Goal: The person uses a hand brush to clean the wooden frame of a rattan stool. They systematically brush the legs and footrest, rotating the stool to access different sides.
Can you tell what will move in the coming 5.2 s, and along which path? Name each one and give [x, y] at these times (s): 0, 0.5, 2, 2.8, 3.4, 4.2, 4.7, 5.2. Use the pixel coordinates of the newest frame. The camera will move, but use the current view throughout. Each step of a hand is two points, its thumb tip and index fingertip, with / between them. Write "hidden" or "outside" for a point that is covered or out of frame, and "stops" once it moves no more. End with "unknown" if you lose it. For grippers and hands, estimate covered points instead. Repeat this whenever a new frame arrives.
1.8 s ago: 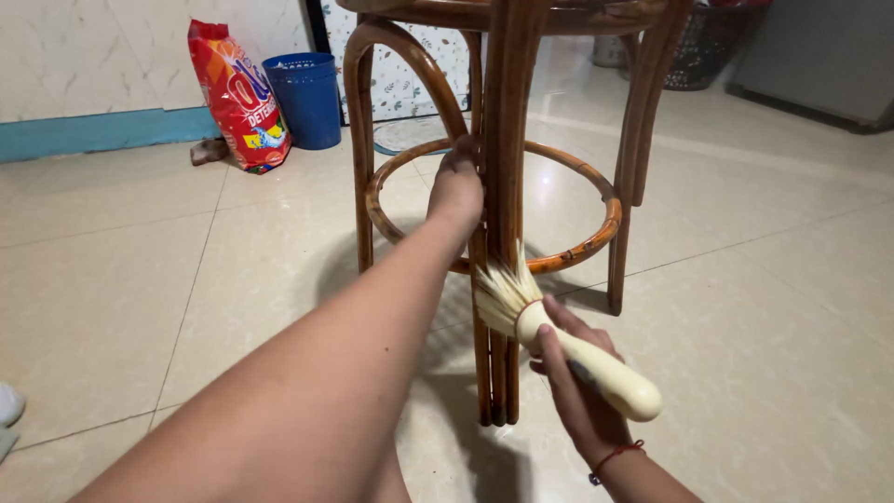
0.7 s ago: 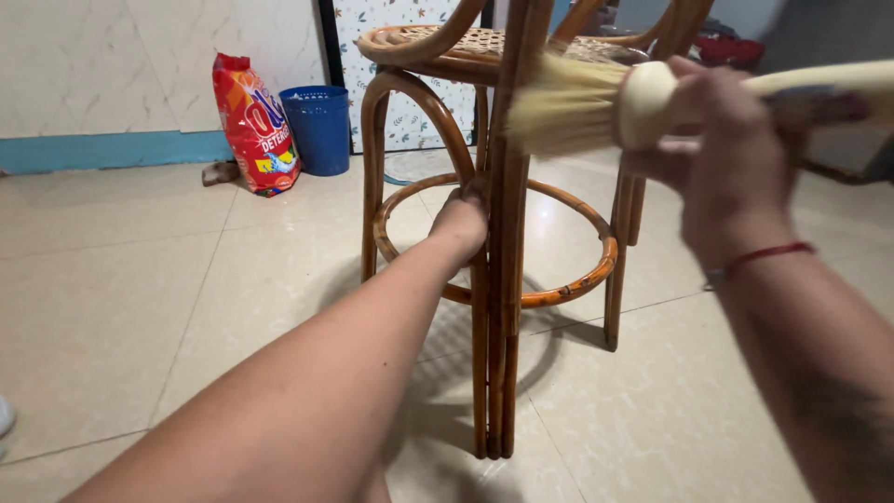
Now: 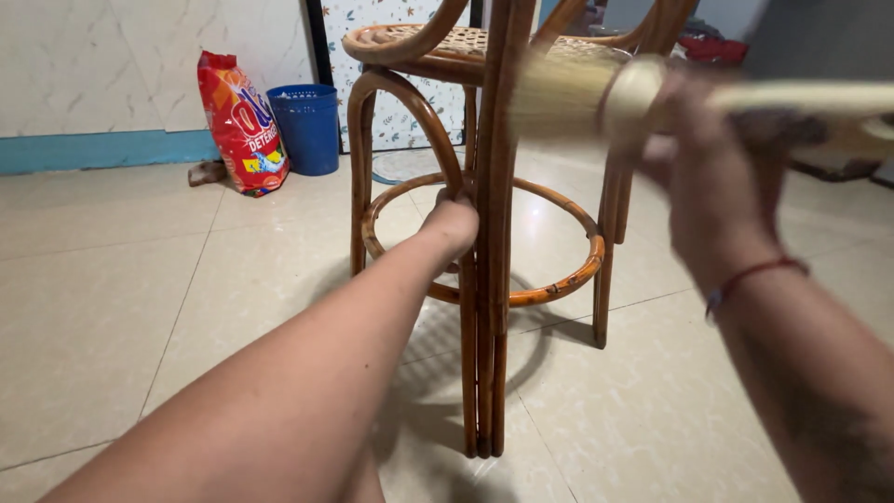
cream hand brush: [698, 103] [618, 238] [621, 251] [616, 195] [536, 329] [547, 370] [525, 389] [555, 300]
left hand: [468, 187]/[466, 195] [471, 201]/[469, 194] [466, 192]/[461, 192] [469, 211]/[468, 195] stops
right hand: [669, 82]/[666, 87] [591, 219]/[586, 217] [589, 225]/[586, 234] [569, 173]/[586, 156] [507, 328]/[514, 310] [522, 368]/[524, 339] [512, 398]/[510, 365] [529, 301]/[526, 271]

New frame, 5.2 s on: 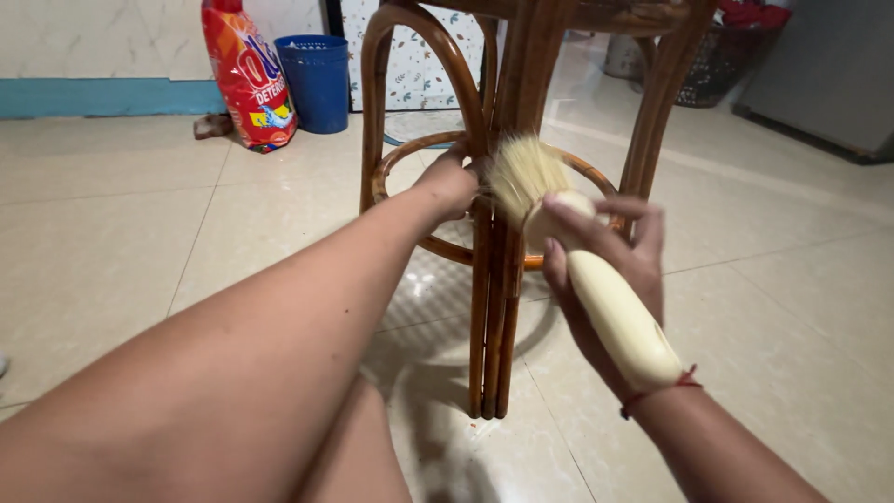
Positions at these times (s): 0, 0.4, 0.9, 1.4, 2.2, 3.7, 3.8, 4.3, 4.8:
cream hand brush: [580, 258] [545, 389] [527, 380] [660, 236] [673, 296] [645, 298] [699, 302] [814, 64] [648, 250]
rattan stool: [508, 154] [507, 152] [517, 150] [524, 153] [513, 163] [507, 163] [484, 156] [470, 156] [485, 154]
left hand: [489, 158]/[481, 135] [490, 156]/[485, 138] [498, 158]/[491, 137] [498, 151]/[472, 154] [522, 176]/[435, 91] [453, 170]/[371, 116] [422, 157]/[337, 105] [503, 113]/[422, 80] outside/[577, 8]
right hand: [551, 258]/[551, 226] [526, 390]/[523, 364] [519, 404]/[500, 372] [634, 226]/[623, 200] [645, 272]/[636, 250] [623, 294]/[618, 273] [676, 294]/[671, 272] [775, 56]/[814, 2] [624, 248]/[634, 233]

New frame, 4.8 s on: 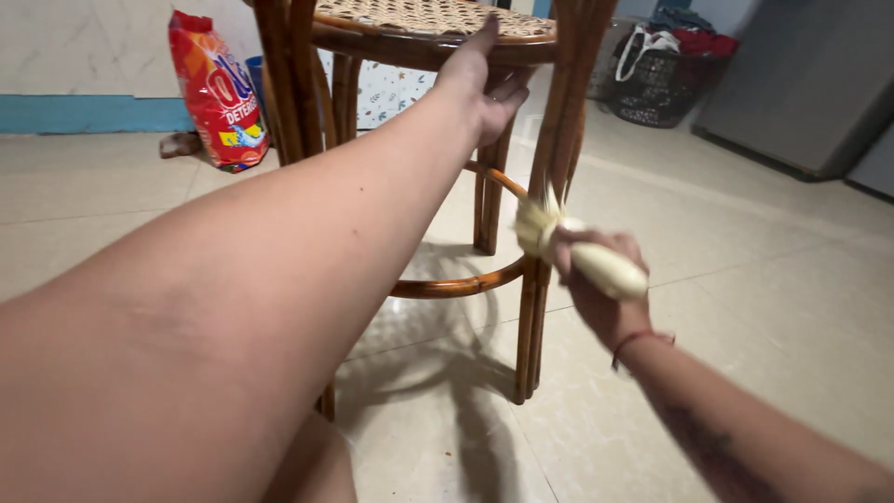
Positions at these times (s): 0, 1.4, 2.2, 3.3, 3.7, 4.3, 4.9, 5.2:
cream hand brush: [576, 251] [683, 118] [705, 155] [631, 306] [729, 149] [611, 369] [633, 334] [649, 379]
rattan stool: [426, 165] [432, 89] [432, 109] [427, 115] [427, 115] [423, 119] [427, 130] [424, 134]
left hand: [494, 6]/[504, 29] [507, 26]/[522, 56] [500, 36]/[532, 53] [506, 32]/[545, 48] [511, 35]/[549, 54] [506, 37]/[547, 58] [505, 37]/[548, 58] [503, 31]/[544, 50]
right hand: [554, 251]/[563, 236] [653, 128]/[666, 99] [689, 147]/[693, 143] [633, 300]/[622, 296] [737, 152]/[710, 137] [619, 355]/[610, 367] [632, 324]/[616, 331] [653, 365]/[645, 367]

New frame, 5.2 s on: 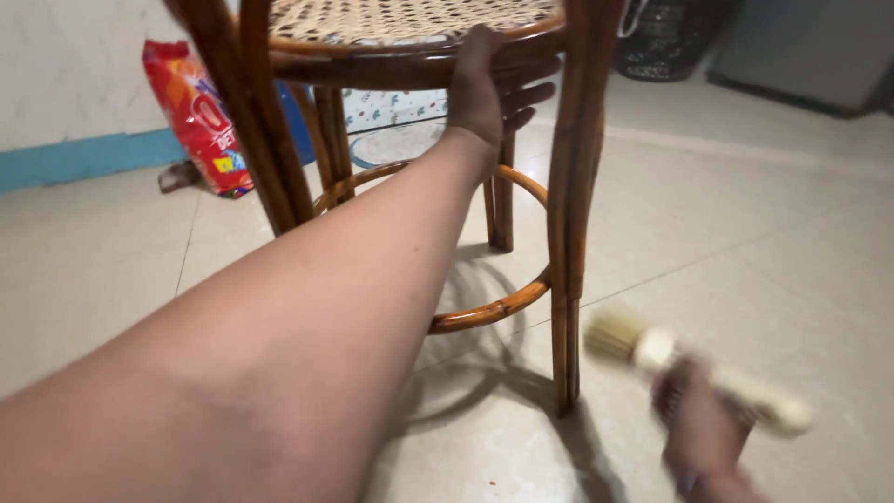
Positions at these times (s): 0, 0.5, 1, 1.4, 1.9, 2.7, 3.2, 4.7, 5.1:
cream hand brush: [684, 369] [647, 324] [721, 169] [643, 375] [743, 107] [638, 361] [743, 117] [652, 426] [708, 191]
rattan stool: [419, 147] [417, 140] [409, 135] [412, 136] [412, 131] [412, 123] [411, 128] stops
right hand: [688, 355]/[679, 357] [647, 321]/[631, 322] [727, 169]/[709, 155] [641, 356]/[629, 370] [774, 93]/[746, 95] [658, 341]/[640, 357] [856, 148]/[778, 139] [669, 412]/[652, 419] [796, 212]/[754, 196]

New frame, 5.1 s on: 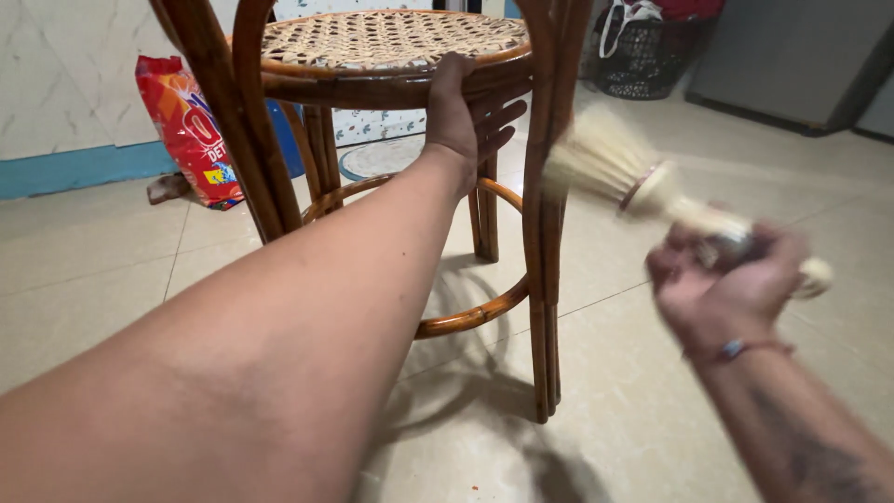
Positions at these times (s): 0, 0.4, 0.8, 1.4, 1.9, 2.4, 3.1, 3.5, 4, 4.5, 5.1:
cream hand brush: [677, 207] [619, 286] [614, 374] [626, 269] [615, 379] [646, 216] [571, 233] [560, 249] [516, 334] [603, 161] [479, 277]
rattan stool: [401, 156] [404, 156] [401, 156] [399, 159] [401, 162] [395, 163] [387, 165] [379, 167] [398, 184] [378, 173] [396, 169]
left hand: [471, 58]/[511, 67] [468, 58]/[508, 69] [469, 58]/[508, 69] [463, 59]/[491, 66] [465, 61]/[486, 71] [455, 61]/[473, 71] [446, 63]/[464, 67] [419, 55]/[445, 60] [289, 58]/[341, 78] [314, 159]/[359, 161] [349, 137]/[390, 154]
right hand: [756, 225]/[719, 211] [669, 307]/[643, 295] [643, 357]/[631, 368] [686, 282]/[652, 277] [646, 376]/[631, 386] [711, 242]/[676, 238] [586, 143]/[588, 148] [529, 160]/[530, 158] [486, 245]/[467, 232] [657, 129]/[634, 145] [486, 313]/[479, 310]

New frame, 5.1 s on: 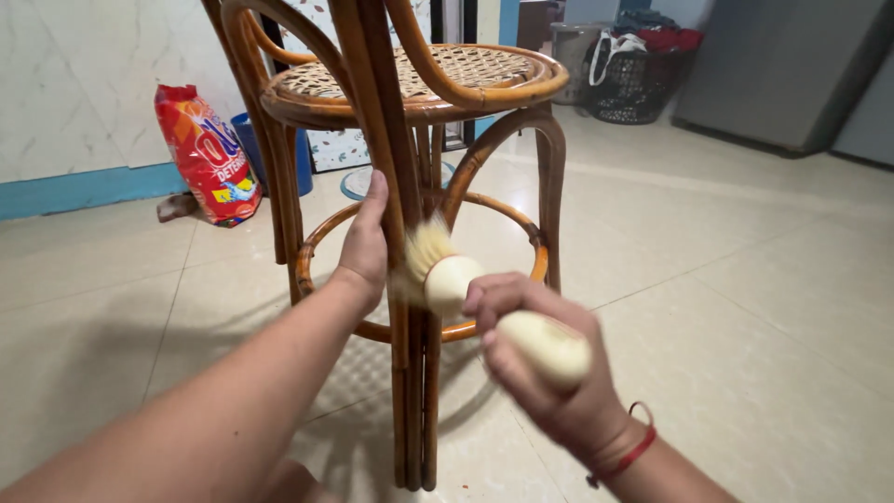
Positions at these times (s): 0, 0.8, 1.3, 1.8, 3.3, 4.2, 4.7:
cream hand brush: [482, 302] [491, 410] [481, 364] [515, 368] [606, 258] [611, 251] [629, 143]
rattan stool: [412, 203] [429, 215] [426, 216] [432, 218] [414, 225] [424, 203] [441, 200]
left hand: [371, 176]/[407, 190] [417, 177]/[429, 203] [410, 177]/[440, 211] [413, 182]/[431, 203] [468, 222]/[355, 133] [339, 223]/[257, 171] [417, 154]/[423, 93]
right hand: [488, 334]/[482, 332] [498, 455]/[497, 445] [485, 421]/[482, 410] [522, 418]/[520, 418] [587, 163]/[593, 147] [582, 170]/[566, 161] [687, 96]/[691, 92]

